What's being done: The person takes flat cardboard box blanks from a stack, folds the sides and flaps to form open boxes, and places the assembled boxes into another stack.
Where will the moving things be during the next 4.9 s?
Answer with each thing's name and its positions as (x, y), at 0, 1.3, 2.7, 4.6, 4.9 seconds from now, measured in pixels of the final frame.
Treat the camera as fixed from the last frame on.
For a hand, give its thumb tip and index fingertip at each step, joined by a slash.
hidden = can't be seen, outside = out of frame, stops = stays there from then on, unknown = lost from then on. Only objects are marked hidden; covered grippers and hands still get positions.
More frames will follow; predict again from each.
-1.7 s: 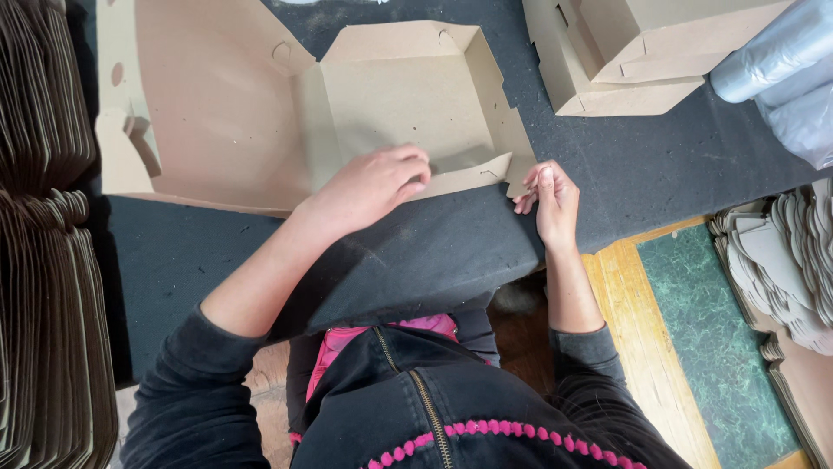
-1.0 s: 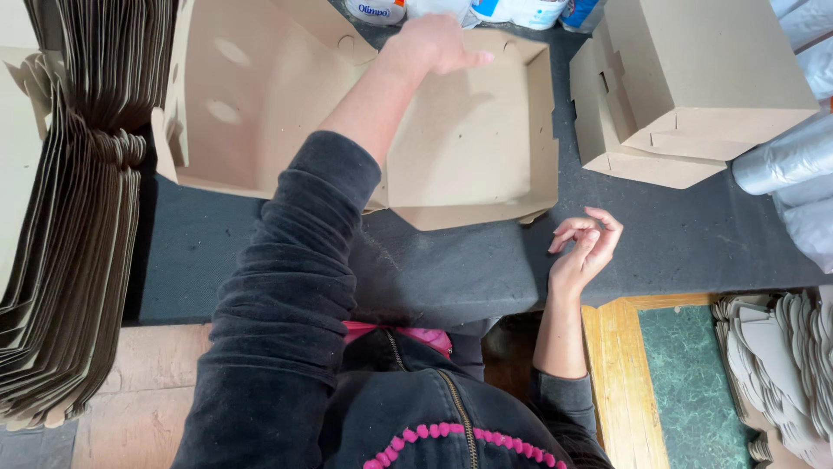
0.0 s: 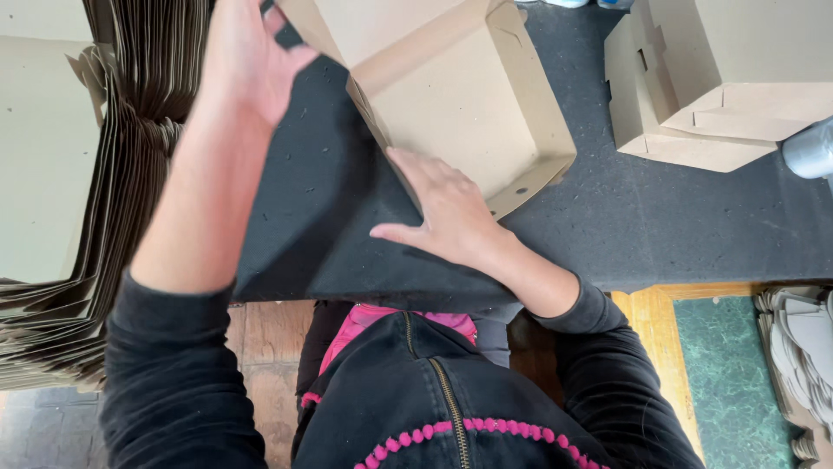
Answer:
brown cardboard clamshell box: (423, 59) (420, 114) (431, 127) (227, 84) (62, 88)
left hand: outside (438, 187)/(436, 184) (224, 165)/(228, 160) unknown
right hand: (374, 230)/(390, 152) (536, 194)/(537, 189) (377, 275)/(369, 216) (379, 41)/(361, 15) (275, 101)/(266, 72)

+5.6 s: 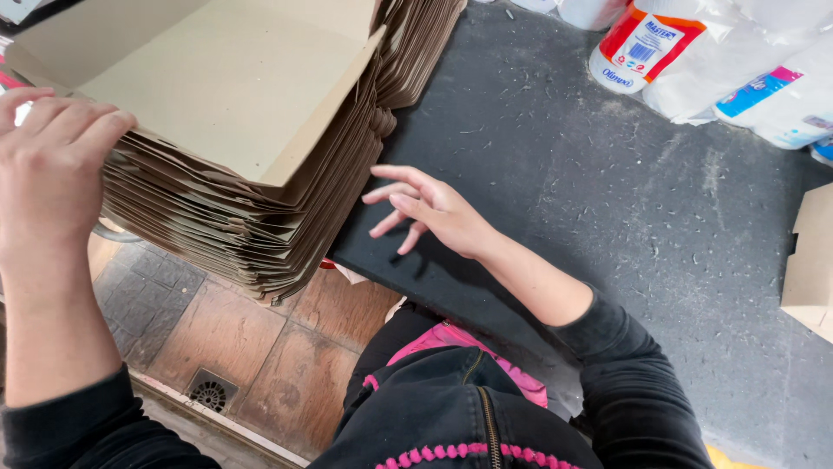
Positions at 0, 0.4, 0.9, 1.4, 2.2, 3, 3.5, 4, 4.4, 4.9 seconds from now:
brown cardboard clamshell box: (221, 72) (228, 74) (224, 38) (223, 33) (229, 65) hidden hidden (392, 84) stops
brown cardboard clamshell box: outside outside outside outside outside outside outside (798, 174) (751, 176) (785, 176)
left hand: (100, 102)/(127, 124) (148, 144)/(163, 139) (65, 97)/(89, 101) (80, 123)/(114, 131) (156, 148)/(176, 155) (543, 305)/(557, 309) (582, 289)/(599, 286) (668, 160)/(716, 169) (655, 194)/(681, 183) (655, 223)/(652, 227)
right hand: (395, 198)/(374, 169) (525, 245)/(501, 228) (436, 154)/(415, 144) (353, 89)/(364, 52) (362, 114)/(336, 103) (810, 282)/outside outside (818, 254)/outside (812, 252)/outside outside

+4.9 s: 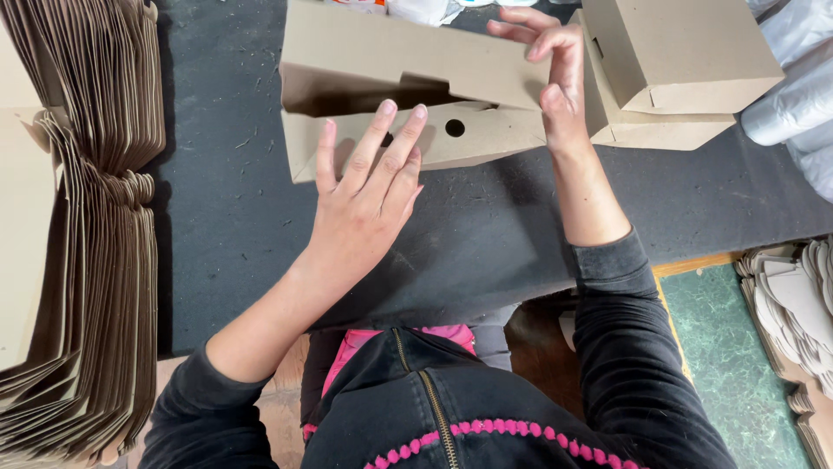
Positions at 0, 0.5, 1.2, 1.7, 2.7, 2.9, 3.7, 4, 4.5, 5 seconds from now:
brown cardboard clamshell box: (416, 91) (405, 92) (399, 101) (403, 103) (402, 136) (403, 147) (438, 105) (423, 109) stops
left hand: (413, 162)/(412, 168) (392, 196)/(373, 155) (400, 194)/(383, 156) (375, 169)/(351, 120) (331, 180)/(317, 184) (347, 268)/(362, 229) (399, 226)/(391, 210) (384, 189)/(384, 193) (378, 188)/(400, 179) (375, 187)/(398, 175)
right hand: (552, 91)/(535, 58) outside (511, 112)/(511, 133) (504, 173)/(543, 130) (597, 120)/(552, 74) (495, 54)/(496, 55) (535, 162)/(521, 140) (521, 156)/(485, 163) (426, 180)/(422, 174) (434, 177)/(423, 179)

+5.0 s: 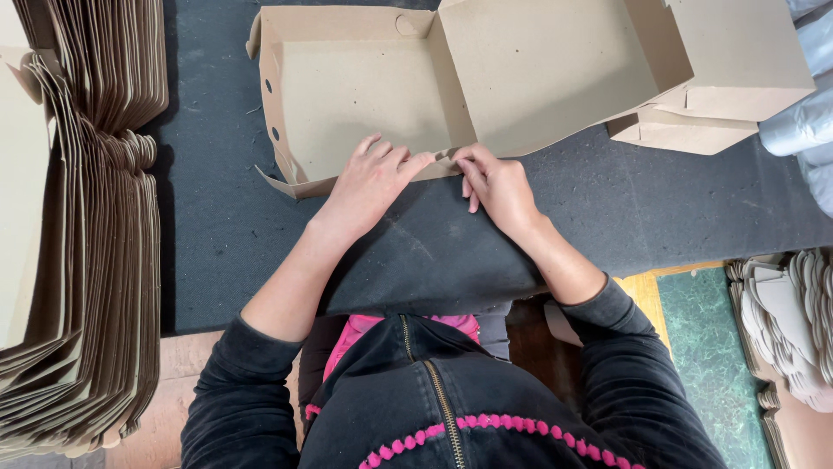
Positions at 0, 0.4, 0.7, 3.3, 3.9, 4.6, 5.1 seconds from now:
brown cardboard clamshell box: (458, 85) (419, 101) (388, 105) hidden (373, 72) (394, 67) (403, 72)
left hand: (399, 168)/(426, 158) (354, 178)/(382, 175) (343, 191)/(361, 192) unknown
right hand: (464, 163)/(452, 164) (495, 183)/(494, 164) (462, 185)/(457, 182) (419, 251)/(428, 155) (462, 203)/(447, 192) (527, 148)/(523, 141) (531, 154)/(526, 151)

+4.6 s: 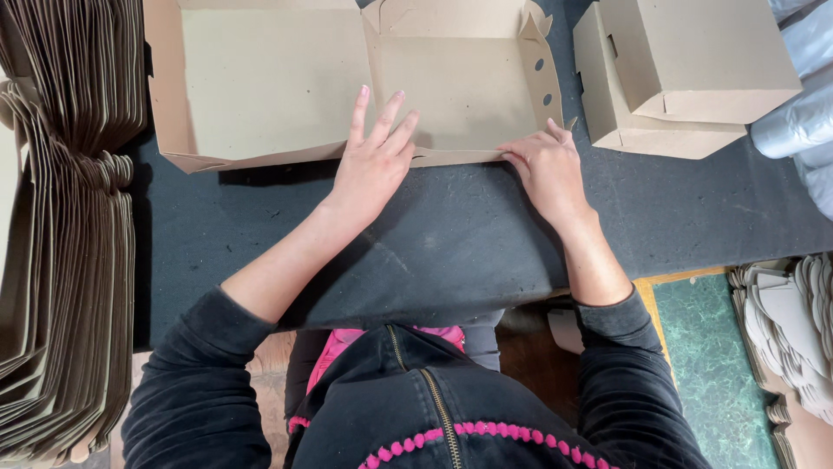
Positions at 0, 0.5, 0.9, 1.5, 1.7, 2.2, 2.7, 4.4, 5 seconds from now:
brown cardboard clamshell box: (371, 81) (381, 85) (384, 89) (393, 101) (391, 99) (383, 101) (383, 104) outside outside
left hand: (404, 151)/(401, 150) (416, 164)/(417, 157) (391, 158)/(395, 153) (211, 164)/(211, 166) (220, 162)/(220, 162) (222, 164)/(225, 167) (172, 185)/(161, 156) outside outside
right hand: (507, 156)/(502, 149) (510, 162)/(506, 159) (531, 163)/(527, 159) (397, 209)/(380, 162) (346, 187)/(319, 171) (338, 155)/(311, 151) (376, 193)/(350, 166) (222, 86)/(221, 68) (95, 254)/(66, 171)

